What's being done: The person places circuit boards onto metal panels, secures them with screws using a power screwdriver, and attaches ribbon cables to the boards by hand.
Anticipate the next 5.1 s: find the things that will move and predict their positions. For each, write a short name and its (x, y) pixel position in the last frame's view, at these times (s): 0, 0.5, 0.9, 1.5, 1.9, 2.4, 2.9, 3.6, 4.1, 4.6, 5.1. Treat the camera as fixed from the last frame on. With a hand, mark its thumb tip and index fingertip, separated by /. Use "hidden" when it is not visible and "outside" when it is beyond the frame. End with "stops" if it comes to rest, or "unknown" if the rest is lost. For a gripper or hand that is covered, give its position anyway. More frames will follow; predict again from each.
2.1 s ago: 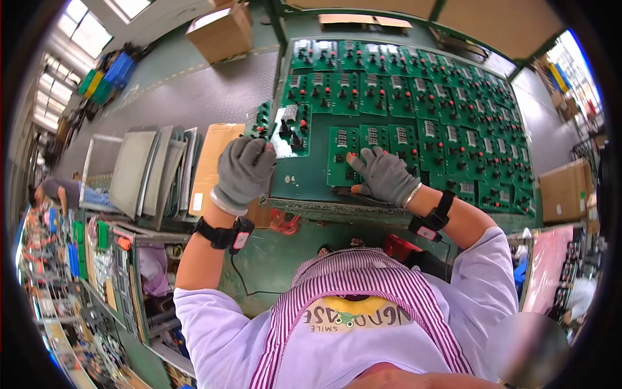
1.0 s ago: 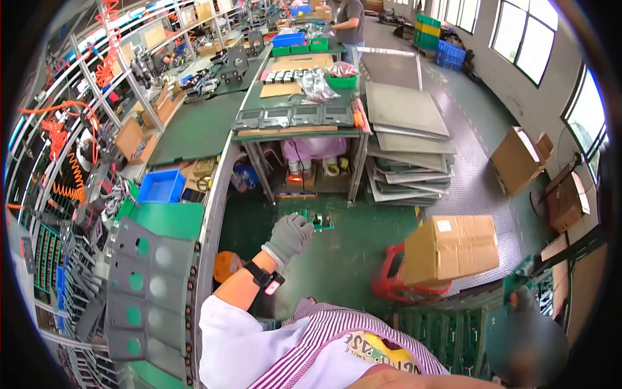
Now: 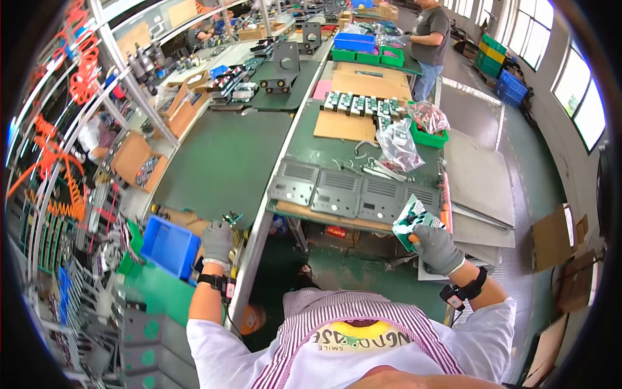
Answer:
green circuit board: (231, 219) (217, 175) stops
green circuit board: (227, 234) (199, 182) (210, 191) stops
green circuit board: (411, 222) (370, 179) (315, 156) (314, 151) (281, 170) (293, 192) (295, 188) (289, 189) stops
green circuit board: (425, 220) (375, 171) (320, 147) (332, 136) (352, 160) (365, 174) (356, 169) (337, 152) (340, 198) stops
left hand: (230, 231)/(226, 230) (221, 181)/(216, 178) (284, 178)/(280, 156) (321, 167)/(323, 158) (274, 167)/(276, 158) (287, 190)/(295, 187) (296, 192)/(304, 180) (334, 165)/(333, 148) (337, 204)/(345, 197) (338, 207)/(346, 198) (337, 213)/(345, 201)
right hand: (417, 243)/(418, 233) (364, 188)/(367, 179) (311, 158)/(315, 151) (303, 146)/(307, 136) (349, 151)/(351, 144) (366, 165)/(369, 158) (353, 156)/(357, 151) (352, 138)/(350, 132) (400, 199)/(399, 195) (383, 195)/(383, 193) (362, 202)/(363, 195)

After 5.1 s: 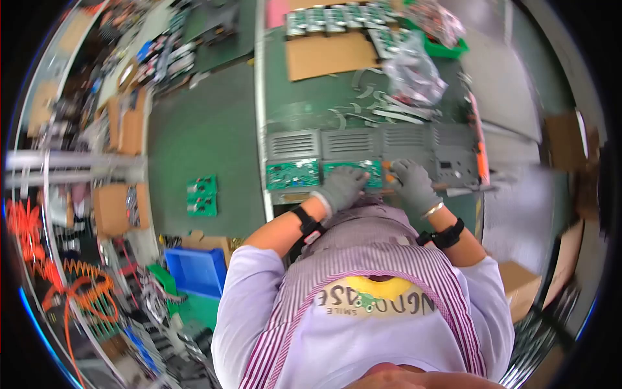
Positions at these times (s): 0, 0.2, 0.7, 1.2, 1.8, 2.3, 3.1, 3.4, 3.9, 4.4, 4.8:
green circuit board: (202, 187) (202, 187) (207, 185) (206, 161) (449, 209) (420, 157) (415, 165) (411, 171) stops
green circuit board: (202, 206) (202, 206) (202, 206) (202, 206) (202, 206) (202, 206) (202, 206) (202, 206) (202, 206) (209, 212) (295, 185)
left hand: (361, 195)/(367, 176) (306, 178)/(304, 164) (198, 188)/(199, 173) (199, 167)/(195, 164) (435, 208)/(442, 183) (414, 167)/(412, 159) (405, 179)/(409, 171) (400, 188)/(407, 176) (214, 189)/(208, 177) (200, 220)/(194, 206) (285, 193)/(287, 186)
right hand: (391, 182)/(390, 170) (364, 185)/(359, 166) (359, 181)/(356, 162) (385, 200)/(382, 185) (465, 202)/(457, 200) (445, 163)/(439, 152) (439, 179)/(438, 172) (437, 192)/(436, 183) (440, 194)/(439, 181) (401, 210)/(399, 199) (419, 213)/(417, 201)

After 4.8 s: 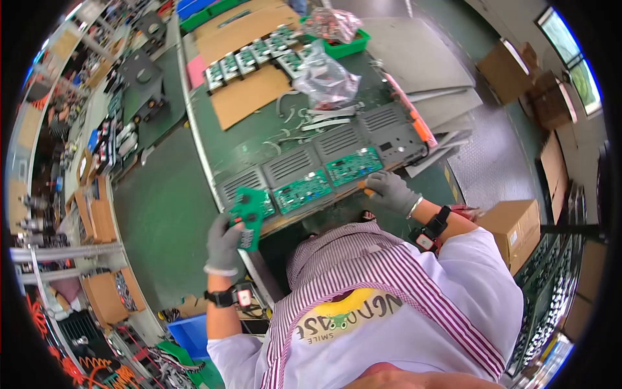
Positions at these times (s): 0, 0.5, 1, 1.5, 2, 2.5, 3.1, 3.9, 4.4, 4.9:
green circuit board: (248, 216) (407, 129) (400, 139) stops
left hand: (241, 225)/(241, 219) (405, 138)/(406, 135) (409, 155)/(405, 147) (342, 254)/(338, 252) (264, 267)/(255, 261) (273, 292)/(264, 285) (317, 328)/(319, 327) (370, 301)/(373, 298) (340, 320)/(338, 317) (318, 355)/(306, 348)
right hand: (373, 197)/(367, 188) (450, 193)/(445, 185) (448, 172)/(444, 166) (421, 179)/(415, 174) (288, 215)/(271, 193) (277, 220)/(257, 200) (285, 280)/(269, 280) (366, 327)/(368, 329) (376, 327)/(375, 327) (365, 320)/(364, 317)

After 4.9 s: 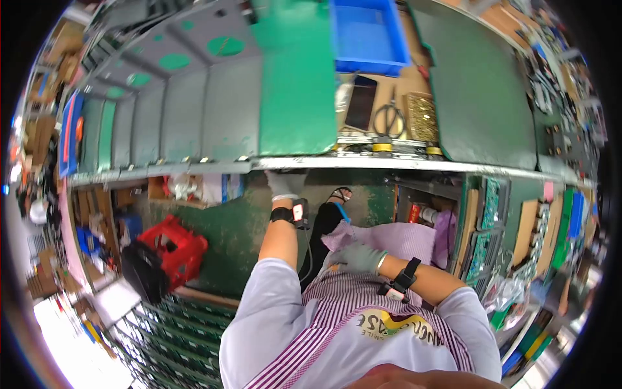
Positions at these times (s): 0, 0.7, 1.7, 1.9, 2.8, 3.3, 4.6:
orange and black power screwdriver: (440, 347) (440, 347) (440, 347) (440, 347) (440, 347) (439, 345) outside
left hand: (268, 162)/(283, 149) (283, 177)/(294, 181) (294, 175)/(300, 179) (389, 197)/(388, 201) (423, 134)/(428, 131) (409, 99)/(410, 100) (464, 340)/(460, 342)
right hand: (335, 271)/(333, 266) (401, 188)/(398, 191) (387, 176)/(384, 177) (405, 184)/(407, 181) (443, 319)/(444, 312) (454, 349)/(457, 346) outside

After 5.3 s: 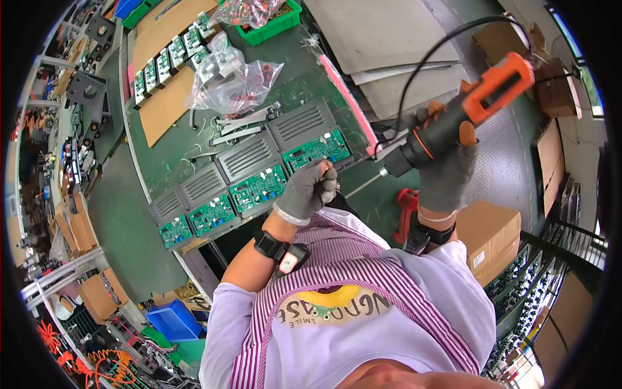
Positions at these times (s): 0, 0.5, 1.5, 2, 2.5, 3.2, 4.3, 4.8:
orange and black power screwdriver: (459, 119) (471, 150) (400, 119) (416, 97) (393, 84) (365, 85) (399, 102) (397, 111)
left hand: (322, 162)/(326, 168) (329, 166)/(332, 171) (319, 161)/(327, 170) (329, 155)/(336, 160) (322, 151)/(313, 138) (315, 152)/(312, 139) (309, 148)/(312, 151) (305, 153)/(310, 160)
right hand: (469, 136)/(447, 97) (472, 187)/(457, 123) (393, 176)/(388, 129) (410, 133)/(391, 117) (352, 105)/(352, 102) (329, 120)/(329, 108) (369, 132)/(366, 113) (365, 141)/(360, 118)

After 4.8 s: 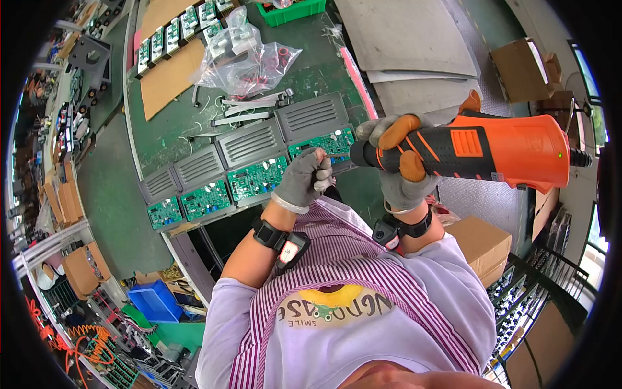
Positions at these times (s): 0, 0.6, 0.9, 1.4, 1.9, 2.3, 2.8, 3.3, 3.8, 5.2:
orange and black power screwdriver: (468, 152) (463, 149) (445, 138) (430, 138) (453, 145) (421, 147) (374, 128) (352, 131) (314, 100) (367, 159)
left hand: (318, 150)/(321, 158) (329, 154)/(332, 165) (315, 140)/(320, 140) (317, 139)/(322, 142) (314, 141)/(317, 144) (301, 153)/(306, 162) (284, 163)/(288, 174) (279, 164)/(289, 173) (289, 190)/(297, 188) (287, 182)/(293, 190)
right hand: (400, 159)/(396, 130) (400, 158)/(394, 139) (387, 140)/(392, 129) (368, 145)/(368, 138) (377, 147)/(380, 134) (339, 167)/(342, 135) (302, 166)/(302, 135) (286, 165)/(283, 150) (267, 137)/(268, 128) (296, 193)/(296, 173)

